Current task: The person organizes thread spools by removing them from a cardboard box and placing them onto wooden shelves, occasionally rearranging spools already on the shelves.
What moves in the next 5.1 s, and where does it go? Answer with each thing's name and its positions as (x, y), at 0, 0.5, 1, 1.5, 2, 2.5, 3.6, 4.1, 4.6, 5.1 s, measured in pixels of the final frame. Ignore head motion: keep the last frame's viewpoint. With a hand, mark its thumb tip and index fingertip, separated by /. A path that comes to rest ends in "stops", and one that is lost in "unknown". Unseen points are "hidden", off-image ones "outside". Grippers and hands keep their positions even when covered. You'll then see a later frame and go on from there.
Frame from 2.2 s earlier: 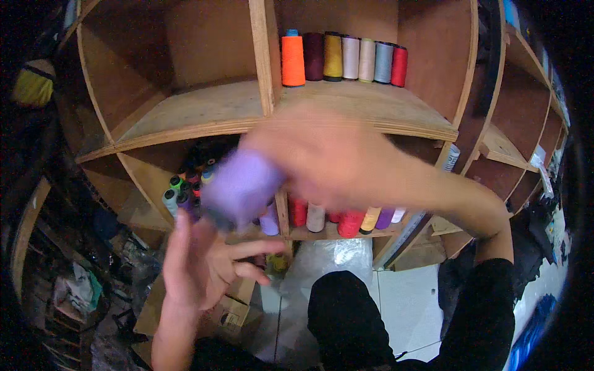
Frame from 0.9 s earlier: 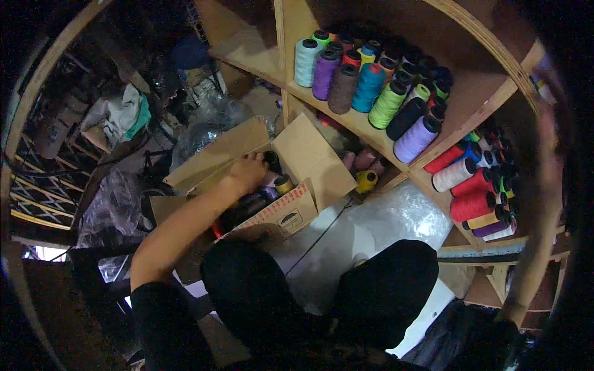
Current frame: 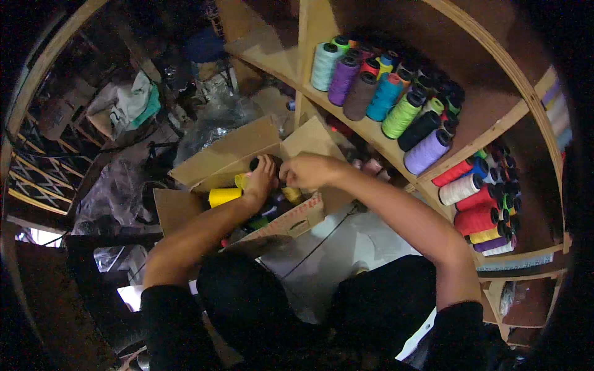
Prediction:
pink thread spool: hidden (211, 131) (199, 70) (334, 129) (334, 143) (335, 144) (461, 160) (448, 164) (445, 165) hidden
mustard thread spool: (291, 193) (294, 198) (374, 87) hidden (551, 97) hidden hidden hidden hidden hidden
black thread spool: hidden hidden (228, 43) (366, 121) (365, 135) (367, 138) hidden hidden hidden hidden
left hand: (266, 179)/(271, 162) (224, 160)/(201, 126) (200, 73)/(211, 66) (340, 144)/(341, 132) (339, 163)/(338, 141) (339, 165)/(339, 147) (467, 200)/(459, 155) (451, 203)/(447, 166) (448, 198)/(444, 161) unknown
right hand: (293, 183)/(288, 180) (292, 195)/(290, 192) (381, 125)/(394, 81) unknown

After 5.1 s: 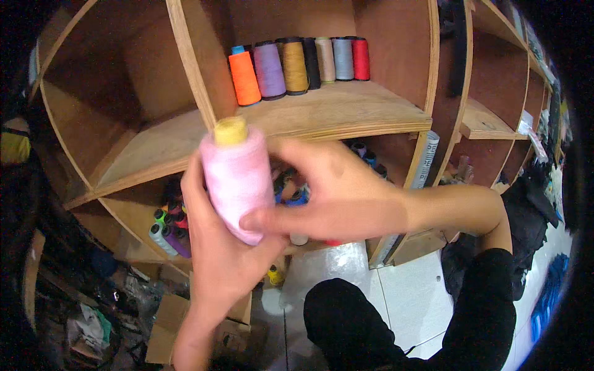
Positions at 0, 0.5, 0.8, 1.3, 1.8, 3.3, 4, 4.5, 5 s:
pink thread spool: (238, 181) (337, 63) stops
dark purple thread spool: hidden hidden hidden hidden (240, 356) (218, 295) (359, 54) (357, 61) (329, 70)
orange thread spool: hidden hidden hidden hidden hidden hidden (159, 168) (157, 181) (213, 189)
pale blue thread spool: hidden hidden hidden hidden hidden outside (169, 225) (164, 226) (235, 240)
left hand: (286, 219)/(206, 146) (210, 261)/(167, 217) (179, 298)/(166, 279) (220, 355)/(220, 346) outside/(231, 370) (223, 358)/(217, 353) (129, 185)/(135, 164) (131, 184)/(135, 169) (193, 192)/(194, 155)
right hand: (258, 228)/(251, 162) (335, 65)/(341, 62) (331, 67)/(335, 62) unknown

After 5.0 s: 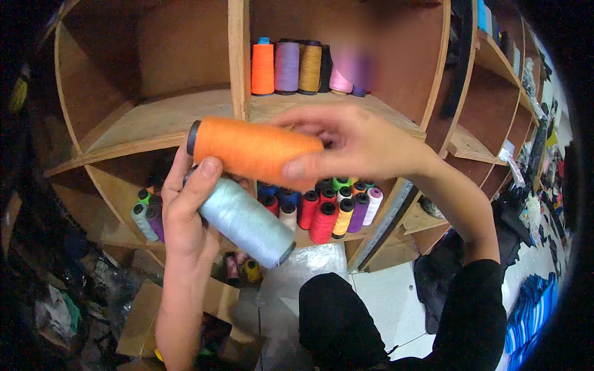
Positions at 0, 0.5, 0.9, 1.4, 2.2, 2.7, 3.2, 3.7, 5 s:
orange thread spool: (255, 152) (404, 40) (377, 75) stops
pale blue thread spool: (244, 220) (236, 220) (225, 223) (202, 223) (217, 199) (284, 37) (254, 70) hidden hidden
large yellow thread spool: (164, 350) (164, 350) (164, 350) (164, 350) (164, 350) (164, 350) hidden hidden (264, 239)
left hand: (212, 161)/(207, 129) (228, 168)/(209, 127) (219, 166)/(199, 122) (200, 165)/(183, 121) (185, 156)/(176, 125) (133, 259)/(121, 238) (181, 350)/(176, 335) (178, 351)/(177, 338) (208, 355)/(186, 331)
right hand: (290, 176)/(272, 130) (396, 39)/(389, 35) (371, 76)/(387, 50) (370, 78)/(381, 64) (249, 229)/(244, 184) (300, 41)/(306, 31) (255, 65)/(267, 56) unknown

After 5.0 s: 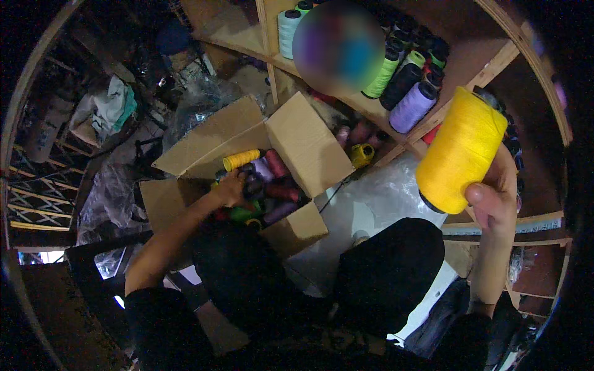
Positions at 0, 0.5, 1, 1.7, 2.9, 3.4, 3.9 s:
brown thread spool: hidden hidden (242, 153) outside (528, 62) (519, 65) (504, 40)
lavender thread spool: hidden hidden (261, 175) (493, 26) hidden hidden hidden
left hand: (251, 207)/(246, 170) (254, 206)/(255, 182) (250, 176)/(248, 141) unknown

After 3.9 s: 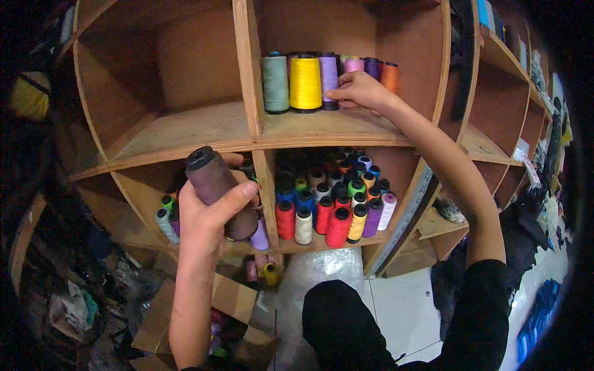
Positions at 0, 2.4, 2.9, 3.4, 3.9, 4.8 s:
brown thread spool: (221, 193) hidden hidden hidden hidden (348, 80)
slim golden yellow thread spool: (194, 323) (194, 323) (201, 320) (204, 326) (147, 301) (158, 282)
dark gray thread spool: hidden hidden hidden (211, 334) (167, 301) hidden
maroon thread spool: (234, 331) (234, 331) (232, 329) (236, 336) (201, 304) (162, 262)
lavender thread spool: hidden (209, 343) (209, 343) (209, 343) (207, 326) (163, 246)
left hand: (255, 186)/(238, 160) (183, 327)/(180, 318) (208, 337)/(196, 319) (207, 343)/(198, 325) (161, 300)/(155, 295) (155, 283)/(163, 270)
right hand: (332, 95)/(338, 93) (283, 224)/(275, 203) (247, 340)/(242, 329) (253, 339)/(250, 331) (217, 322)/(210, 310) (169, 286)/(173, 268)

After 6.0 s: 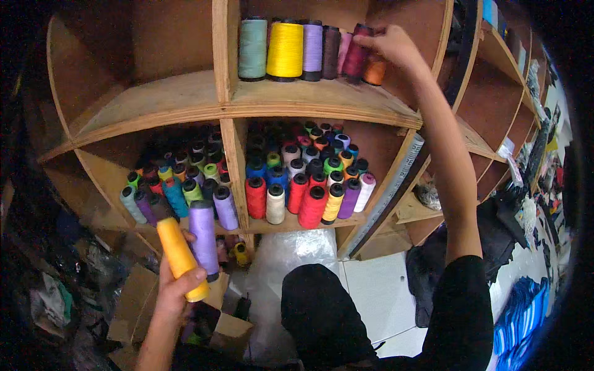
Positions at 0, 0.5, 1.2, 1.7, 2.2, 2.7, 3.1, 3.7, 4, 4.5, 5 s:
slim golden yellow thread spool: (182, 259) (182, 264) (209, 229) (207, 229) (249, 250) (381, 63) (382, 67) stops
dark gray thread spool: (242, 308) (242, 308) (242, 308) hidden hidden hidden hidden (239, 306) (252, 310) (331, 224) (433, 96)
maroon thread spool: (357, 53) (352, 57) (344, 57) stops
lavender thread spool: (203, 240) (200, 249) (388, 51) (360, 60) stops
left hand: (201, 276)/(189, 237) (197, 273)/(189, 244) (237, 252)/(230, 206) (233, 246)/(225, 210) (278, 277)/(234, 201) (259, 262)/(212, 193) (242, 247)/(213, 198) (173, 286)/(170, 282) (183, 319)/(178, 311) (197, 303)/(193, 287) (198, 303)/(191, 280)
right hand: (353, 40)/(363, 37) (356, 47)/(366, 43) (390, 48)/(391, 53) (359, 67)/(369, 73) (257, 264)/(267, 238) (380, 52)/(396, 50) (376, 56)/(399, 56) (256, 306)/(246, 302) (266, 309)/(260, 302) (345, 241)/(342, 210) (408, 128)/(408, 103)

